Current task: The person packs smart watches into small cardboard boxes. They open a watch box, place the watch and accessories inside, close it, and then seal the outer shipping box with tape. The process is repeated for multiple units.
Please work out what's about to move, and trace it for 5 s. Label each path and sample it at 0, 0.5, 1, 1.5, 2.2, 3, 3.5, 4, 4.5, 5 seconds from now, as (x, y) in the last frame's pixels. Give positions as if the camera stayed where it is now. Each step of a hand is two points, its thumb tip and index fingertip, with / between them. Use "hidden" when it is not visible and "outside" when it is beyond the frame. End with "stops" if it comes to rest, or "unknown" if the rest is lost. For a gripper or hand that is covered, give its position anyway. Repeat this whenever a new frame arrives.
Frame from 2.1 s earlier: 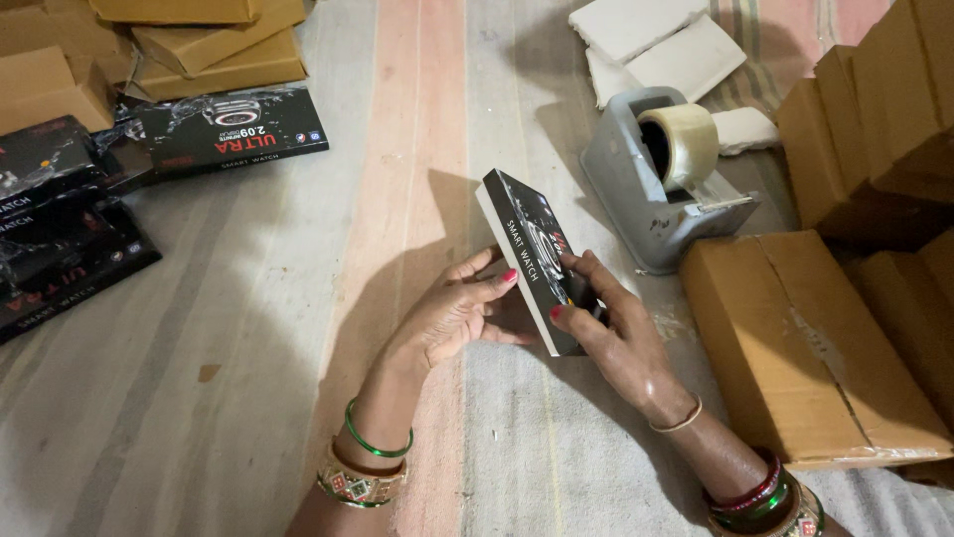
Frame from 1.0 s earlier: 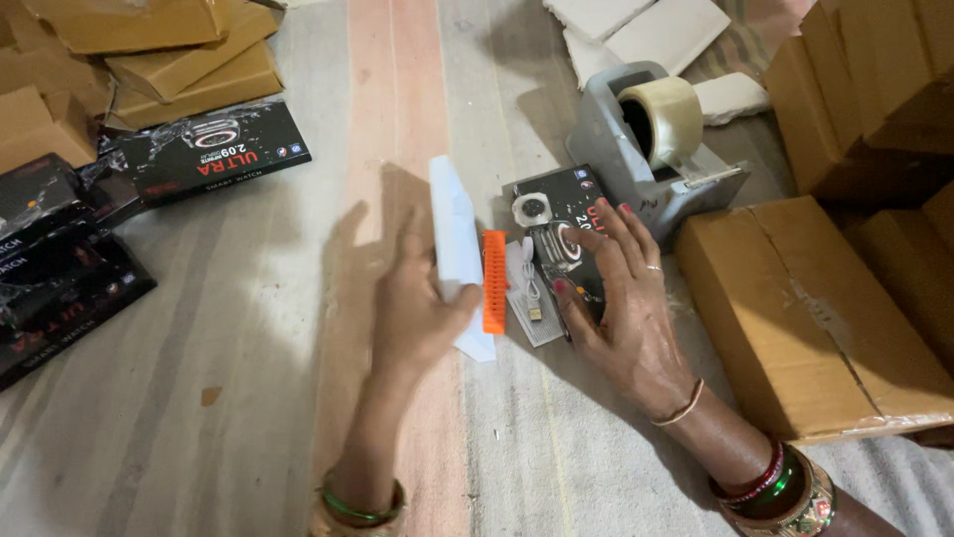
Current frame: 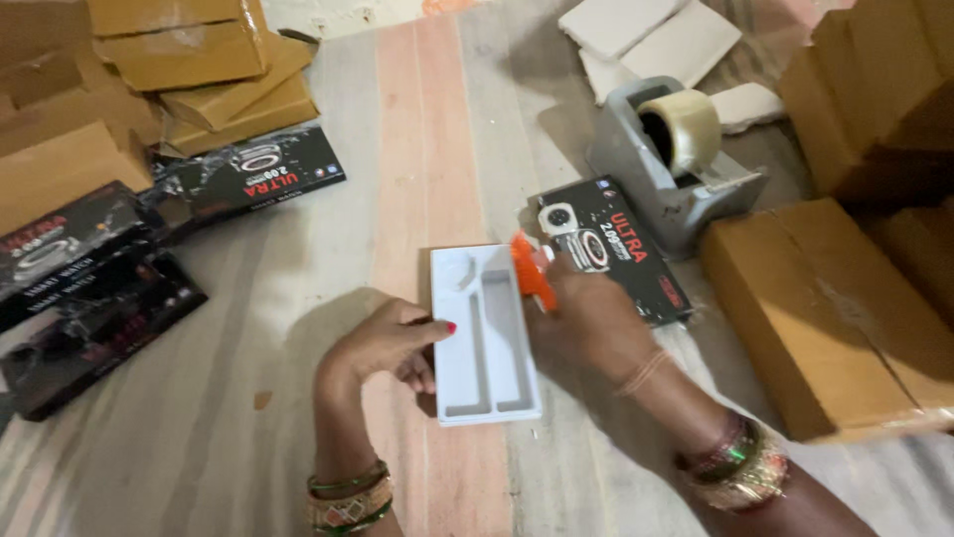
white watch box tray: (483, 334) (491, 297) (486, 311) (488, 312) (488, 314) (486, 320) (491, 321) (492, 329) stops
long orange watch strap: (532, 272) (540, 248) (606, 221) (522, 279) (521, 262) (517, 291) stops
short orange buckle strap: (522, 273) (522, 273) (522, 273) (522, 273) (522, 273) (530, 260) (526, 242) (502, 291) (511, 286) (511, 286)
left hand: (451, 330)/(445, 346) (469, 307)/(469, 311) (468, 325)/(463, 330) (469, 325)/(464, 333) (472, 329)/(465, 335) (466, 334)/(459, 339) stops
right hand: (549, 307)/(557, 274) (566, 292)/(558, 276) (572, 282)/(550, 264) (540, 316)/(551, 310) (549, 311)/(541, 297) (547, 295)/(541, 283) (548, 269)/(551, 250) (539, 310)/(526, 289) (554, 291)/(570, 256) (552, 303)/(535, 273)

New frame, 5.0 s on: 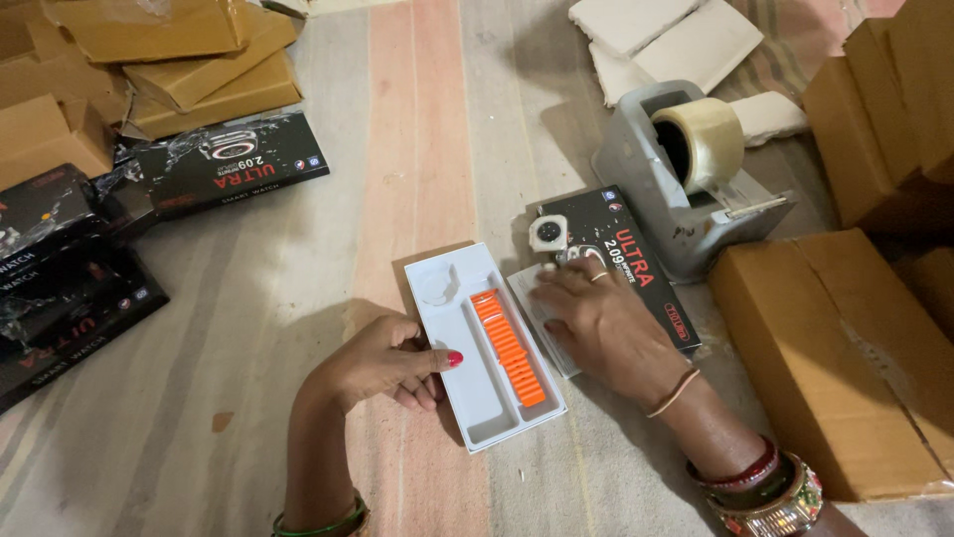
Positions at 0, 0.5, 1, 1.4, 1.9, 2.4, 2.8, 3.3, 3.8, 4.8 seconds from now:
white charging cable: (549, 283) (541, 307) (487, 328) (492, 371) stops
smart watch body: (549, 233) (549, 233) (549, 233) (549, 233) (545, 235) (541, 238) (554, 234) (578, 254) (561, 266) (547, 269)
left hand: (451, 356)/(446, 361) (439, 319)/(437, 344) (447, 317)/(449, 349) (453, 327)/(451, 356) stops
right hand: (548, 322)/(532, 288) (554, 338)/(575, 307) (514, 343)/(522, 338) (556, 297)/(554, 285) (547, 279)/(512, 220) (529, 267)/(521, 234) (597, 199)/(540, 222) (641, 187)/(535, 204) (568, 205)/(494, 216) (567, 202)/(511, 238)

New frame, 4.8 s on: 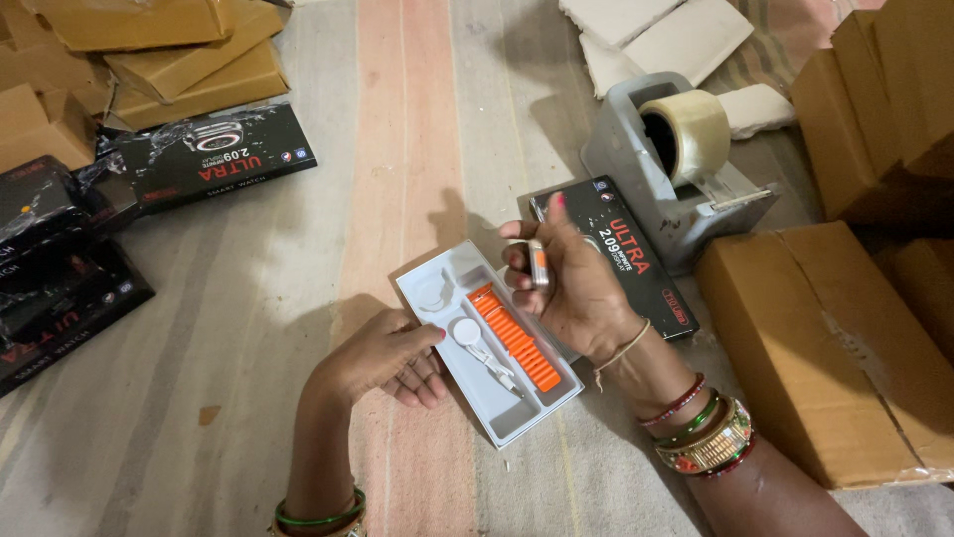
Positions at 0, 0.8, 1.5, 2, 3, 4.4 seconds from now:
white watch box tray: (487, 343) (491, 346) (522, 376) stops
smart watch body: (537, 264) (514, 273) (462, 289) (453, 307) (453, 311) (497, 280)
left hand: (441, 329)/(436, 354) (442, 331)/(438, 353) (467, 352)/(460, 373) stops
right hand: (557, 197)/(501, 233) (518, 248)/(500, 238) (479, 279)/(485, 260) (471, 297)/(490, 294) (467, 335)/(454, 287) (510, 238)/(483, 234)

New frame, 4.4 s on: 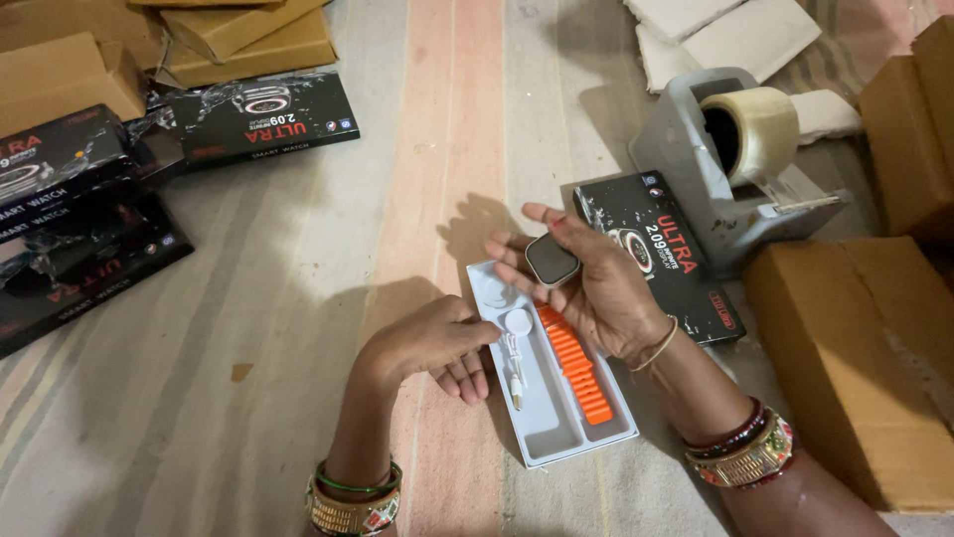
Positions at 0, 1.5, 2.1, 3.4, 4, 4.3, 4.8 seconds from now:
black smart watch box lid: (657, 258) (657, 258) (657, 258) (657, 258) (621, 260) (599, 259) (521, 319)
white watch box tray: (550, 361) (549, 362) (531, 356) (537, 330) (535, 330) (537, 332) hidden
smart watch body: (552, 260) (496, 286) (484, 272) (484, 272) (484, 272) (484, 272) hidden
left hand: (497, 332)/(489, 352) (512, 358)/(485, 372) (480, 347)/(471, 355) (478, 309)/(474, 341) (475, 310)/(476, 341) (463, 291)/(467, 321) (450, 253)/(444, 250)
right hand: (560, 221)/(530, 216) (512, 282)/(514, 263) (556, 250)/(555, 244) (562, 280)/(611, 237) (588, 304)/(633, 222) (580, 314)/(617, 213) (490, 391)/(525, 281)

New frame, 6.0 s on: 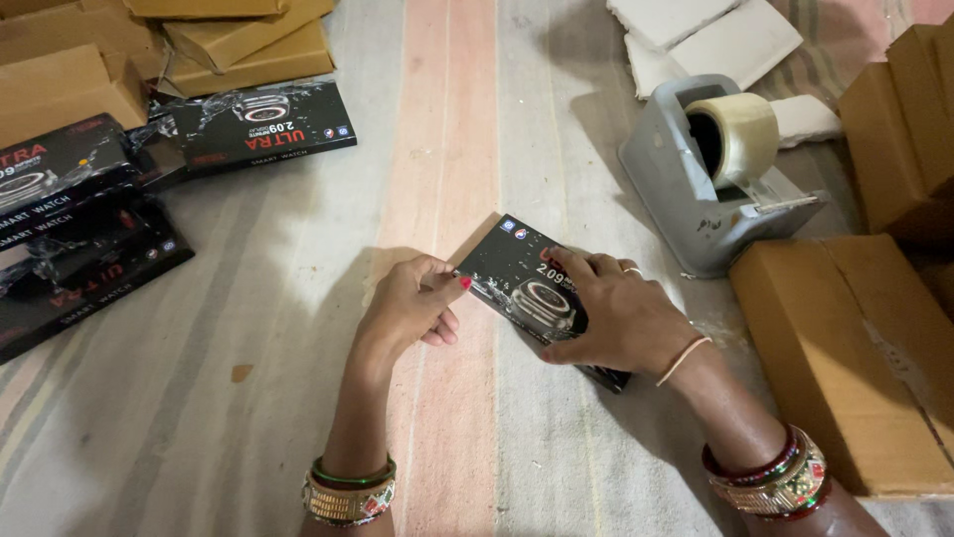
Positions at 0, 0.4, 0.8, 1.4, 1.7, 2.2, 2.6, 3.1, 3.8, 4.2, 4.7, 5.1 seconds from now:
black smart watch box lid: (544, 301) (540, 299) (511, 297) (509, 273) (514, 283) (526, 261) (521, 237) (517, 232) (596, 195) (596, 200) (591, 196) (598, 176)
small brown cardboard box: (256, 63) (256, 63) (256, 63) (256, 63) (256, 63) (256, 63) (256, 63) (266, 65) (422, 189) (437, 289) (445, 259) (438, 288)
small brown cardboard box: (244, 34) (244, 34) (244, 34) (244, 34) (244, 34) (244, 34) (244, 34) (244, 34) (386, 31) (409, 70) stops
taped brown cardboard box: (201, 9) (201, 9) (201, 9) (201, 9) (201, 9) (201, 9) (201, 9) (201, 9) outside (290, 37) stops
closed black smart watch box: (259, 124) (259, 124) (259, 124) (259, 124) (259, 124) (259, 124) (259, 124) (259, 124) (266, 123) (284, 147) stops
left hand: (463, 285)/(452, 276) (458, 271)/(440, 269) (452, 250)/(456, 269) (437, 243)/(445, 264) (450, 252)/(448, 282) (421, 237)/(397, 255) (358, 46)/(357, 64) (316, 35)/(306, 28) (320, 178)/(321, 181) (412, 336)/(418, 234) (469, 310)/(490, 256) (485, 312)/(509, 242)
right hand: (550, 362)/(554, 250) (549, 357)/(544, 246) (527, 365)/(517, 242) (575, 235)/(572, 234) (573, 243)/(569, 220) (590, 230)/(593, 222) (588, 214)/(591, 205) (582, 216)/(581, 205) (651, 200)/(671, 190) (662, 202)/(686, 187) (662, 203)/(685, 186) (684, 198)/(705, 181)

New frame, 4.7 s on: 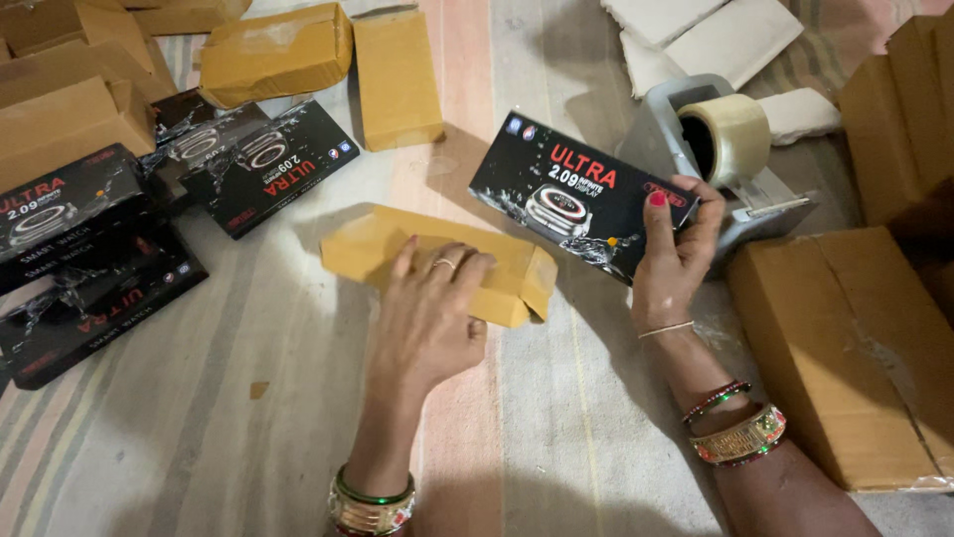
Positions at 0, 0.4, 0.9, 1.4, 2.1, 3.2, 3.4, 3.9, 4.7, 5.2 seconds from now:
black smart watch box lid: (581, 197) (586, 177) (591, 182) (586, 176) (563, 202) (565, 190) stops
small brown cardboard box: (440, 265) (429, 298) (440, 261) (453, 304) (448, 319) (450, 285) (472, 317) (512, 334) (520, 335) (518, 329)
left hand: (466, 314)/(484, 260) (477, 319)/(497, 250) (507, 306)/(464, 196) (523, 352)/(469, 239) (563, 351)/(535, 312) (451, 290)/(431, 245) (466, 235)/(465, 205) (584, 224)/(577, 220) (583, 221)/(580, 210) (581, 219)/(577, 211)
right hand: (655, 200)/(678, 182) (677, 195)/(698, 177) (664, 196)/(690, 179) (669, 194)/(691, 177) (612, 232)/(627, 208) (600, 281)/(593, 208) (592, 323)/(575, 282) (814, 229)/(821, 226) (800, 150)/(786, 148) (793, 201)/(785, 217)

